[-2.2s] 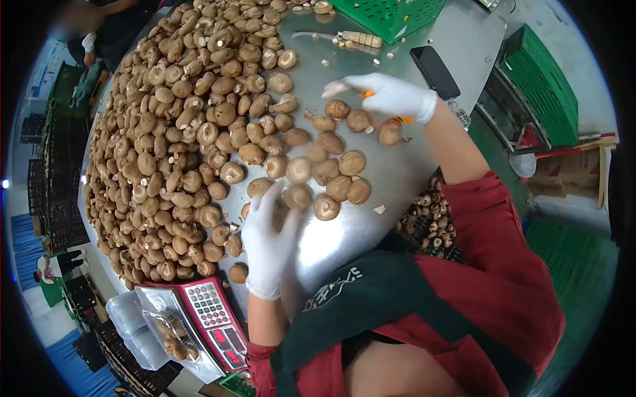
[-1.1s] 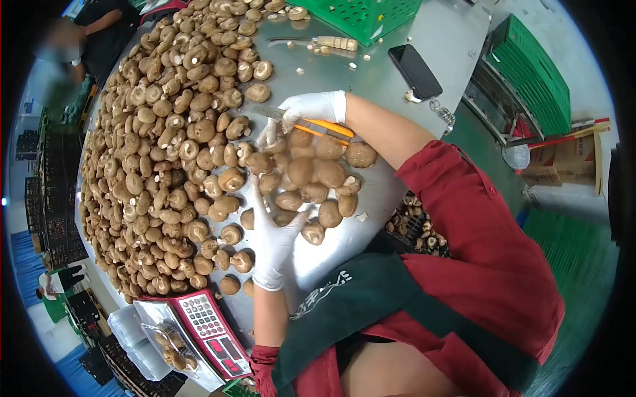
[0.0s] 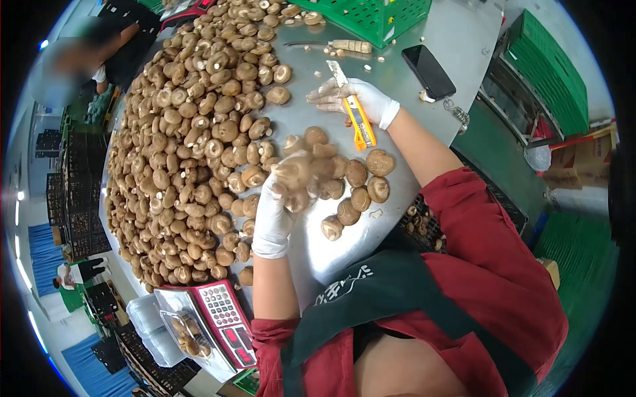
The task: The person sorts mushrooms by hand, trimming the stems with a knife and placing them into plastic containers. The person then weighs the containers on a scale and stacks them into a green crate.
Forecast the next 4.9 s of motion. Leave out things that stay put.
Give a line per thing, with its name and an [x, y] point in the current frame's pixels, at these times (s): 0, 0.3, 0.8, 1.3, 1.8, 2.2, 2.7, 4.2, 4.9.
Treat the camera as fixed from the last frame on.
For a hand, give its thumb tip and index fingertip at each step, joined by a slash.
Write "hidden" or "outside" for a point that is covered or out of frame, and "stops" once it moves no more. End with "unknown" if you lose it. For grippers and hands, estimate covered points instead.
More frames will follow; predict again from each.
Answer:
orange utility knife: [354, 111] [333, 123] [395, 155] [401, 154] [418, 166] [399, 134] [373, 168] [417, 178] [352, 195]
handful of brown mushrooms: [293, 181] [288, 200] [299, 216] [288, 250] [303, 246] [304, 244] [302, 247] [323, 228] [293, 236]
large brown mushroom: [380, 162] [380, 162] [382, 162] [384, 163] [380, 153] [378, 135] [386, 137] stops
left hand: [276, 182]/[293, 156] [285, 204]/[291, 172] [313, 233]/[303, 199] [288, 254]/[282, 225] [310, 247]/[301, 221] [309, 243]/[304, 222] [309, 245]/[303, 224] [328, 242]/[324, 217] [303, 237]/[291, 207]
right hand: [338, 95]/[320, 92] [320, 130]/[297, 126] [334, 173]/[309, 152] [391, 170]/[378, 142] [390, 135]/[381, 150] [382, 143]/[380, 123] [355, 188]/[352, 162] [360, 167]/[341, 138] [329, 213]/[320, 203]

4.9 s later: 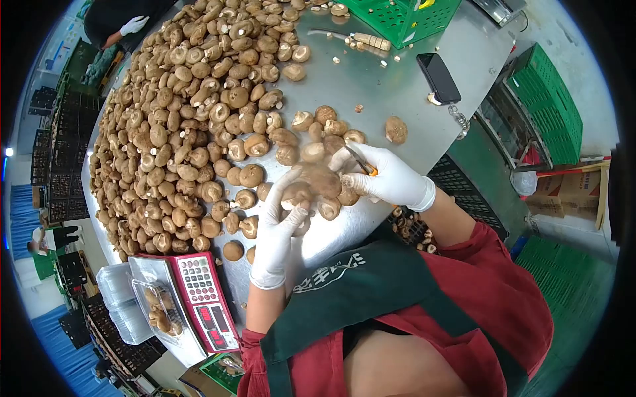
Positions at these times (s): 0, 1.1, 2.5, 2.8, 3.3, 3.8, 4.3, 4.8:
orange utility knife: [366, 167] [427, 141] [479, 181] [479, 196] [318, 175] [309, 181] [263, 171] [248, 217]
handful of brown mushrooms: [298, 202] [150, 304] hidden hidden hidden hidden hidden hidden
bunch of open-capped mushrooms: [321, 154] [321, 154] [452, 185] hidden hidden hidden hidden hidden
brown mushroom: hidden hidden hidden hidden hidden hidden [206, 190] [205, 229]
left hand: [310, 203]/[300, 174] [120, 290]/[113, 284] [442, 239]/[455, 186] [436, 248]/[441, 219] [264, 303]/[251, 284] [155, 312]/[136, 304] [152, 316]/[128, 313] [212, 251]/[182, 227]
right hand: [342, 180]/[332, 171] [411, 126]/[396, 110] [473, 168]/[461, 171] [475, 169]/[472, 175] [309, 176]/[305, 173] [302, 186]/[303, 179] [213, 194]/[217, 181] [217, 220]/[216, 214]

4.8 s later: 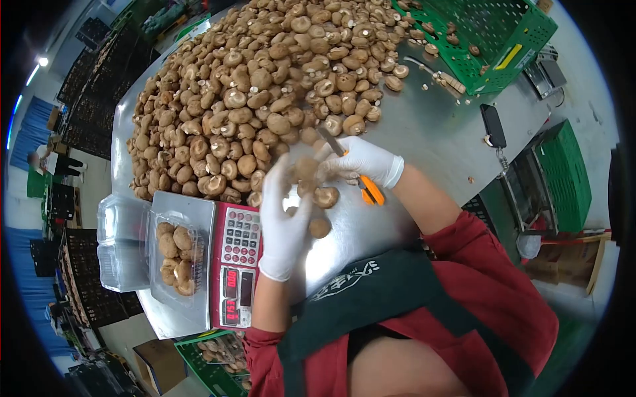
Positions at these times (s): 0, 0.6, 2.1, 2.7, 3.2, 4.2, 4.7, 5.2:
orange utility knife: [356, 174] [486, 198] [441, 171] [440, 172] [447, 144] [364, 52] [401, 75] [400, 118]
handful of brown mushrooms: hidden hidden hidden hidden hidden hidden [375, 66] [365, 116]
left hand: [309, 194]/[290, 158] [300, 122]/[291, 93] [364, 113]/[359, 91] [314, 166]/[301, 137] [314, 134]/[293, 104] [345, 168]/[335, 146] [340, 162]/[332, 132] [374, 128]/[354, 101]
right hand: [325, 167]/[318, 164] [470, 192]/[467, 196] [431, 156]/[420, 150] [430, 153]/[419, 148] [436, 140]/[429, 134] [361, 58]/[366, 54] [385, 65]/[379, 69] [377, 110]/[379, 125]

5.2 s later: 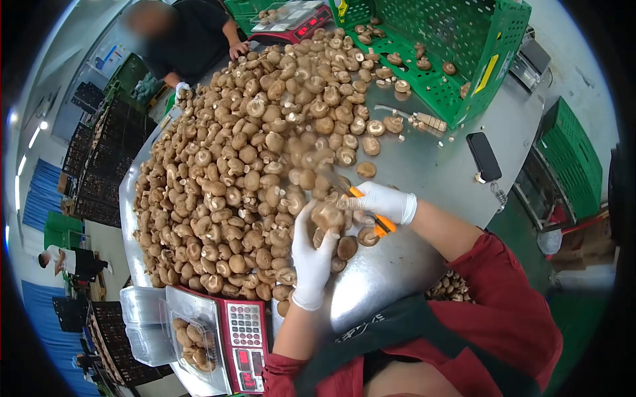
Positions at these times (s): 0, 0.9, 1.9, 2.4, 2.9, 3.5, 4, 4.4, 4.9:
orange utility knife: [366, 205] [351, 202] [371, 227] [361, 239] [374, 250] [416, 236] [369, 242] [358, 267] [359, 266]
handful of brown mushrooms: [327, 216] [305, 241] [337, 255] [332, 261] [286, 309] [185, 360] [180, 383] [174, 379] [177, 365]
left hand: [336, 230]/[312, 203] [311, 238]/[301, 216] [335, 249]/[332, 235] [340, 264]/[319, 239] [300, 315]/[273, 294] [175, 353]/[168, 349] [163, 371]/[163, 364] [169, 371]/[158, 360] [172, 358]/[164, 350]
right hand: [338, 206]/[346, 217] [323, 198]/[332, 209] [376, 225]/[371, 213] [341, 251]/[333, 239] [355, 256]/[347, 244] [397, 234]/[391, 225] [366, 246]/[359, 232] [355, 266]/[346, 247] [354, 265]/[345, 248]

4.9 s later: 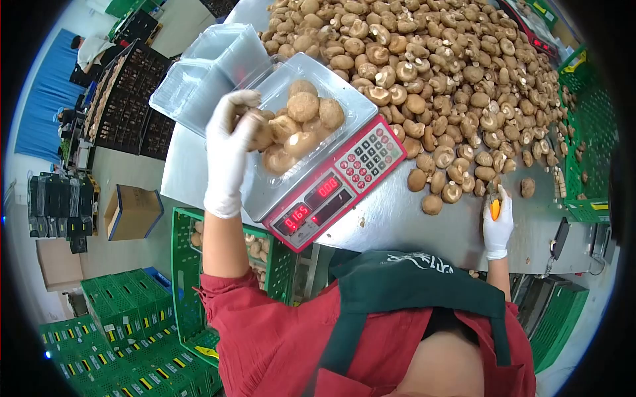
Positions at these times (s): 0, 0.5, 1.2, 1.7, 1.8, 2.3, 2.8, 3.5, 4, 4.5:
orange utility knife: [495, 207] [497, 208] [503, 198] [388, 130] [387, 127] [366, 122] [365, 136] [357, 135] [350, 117] [337, 88]
clear plastic clamshell container: [296, 125] [296, 125] [296, 125] [291, 129] [290, 129] [276, 127] [278, 144] [262, 142] [263, 135] [271, 129]
left hand: [256, 116]/[256, 99] [194, 121]/[193, 108] [214, 119]/[204, 103] [221, 117]/[205, 89] [212, 141]/[210, 106] [248, 181]/[232, 153] [257, 203]/[243, 167] [229, 159]/[194, 147] [226, 148]/[186, 142] [245, 180]/[223, 163]
right hand: [490, 203]/[501, 186] [492, 205]/[503, 187] [494, 197]/[495, 181] [357, 96]/[350, 109] [362, 86]/[351, 107] [331, 114]/[328, 110] [329, 125]/[323, 125] [311, 94]/[313, 121] [310, 101]/[312, 108] [312, 92]/[306, 76]

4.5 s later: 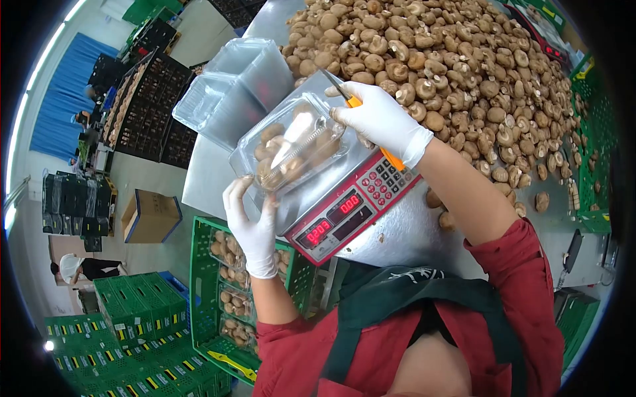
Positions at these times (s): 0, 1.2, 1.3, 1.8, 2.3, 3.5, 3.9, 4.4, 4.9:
orange utility knife: [360, 109] [389, 150] [391, 153] [399, 188] [400, 218] [538, 272] [541, 255] [512, 130] [536, 156]
clear plastic clamshell container: [296, 147] [314, 153] [314, 150] [312, 184] [247, 296] hidden hidden hidden hidden
clear plastic clamshell container: hidden hidden hidden hidden hidden [240, 77] [219, 71] [347, 133] [351, 138]
left hand: [270, 195]/[249, 179] [278, 203]/[264, 180] [282, 205]/[266, 183] [293, 249]/[262, 222] [224, 316]/[223, 310] [220, 105]/[213, 107] [197, 91]/[199, 93] [355, 173]/[348, 141] [470, 89]/[472, 59]
right hand: [336, 113]/[330, 96] [363, 139]/[351, 137] [368, 141]/[358, 140] [373, 178]/[362, 164] [375, 209]/[359, 193] [542, 253]/[538, 245] [542, 239]/[538, 230] [507, 131]/[501, 117] [512, 140]/[507, 130]

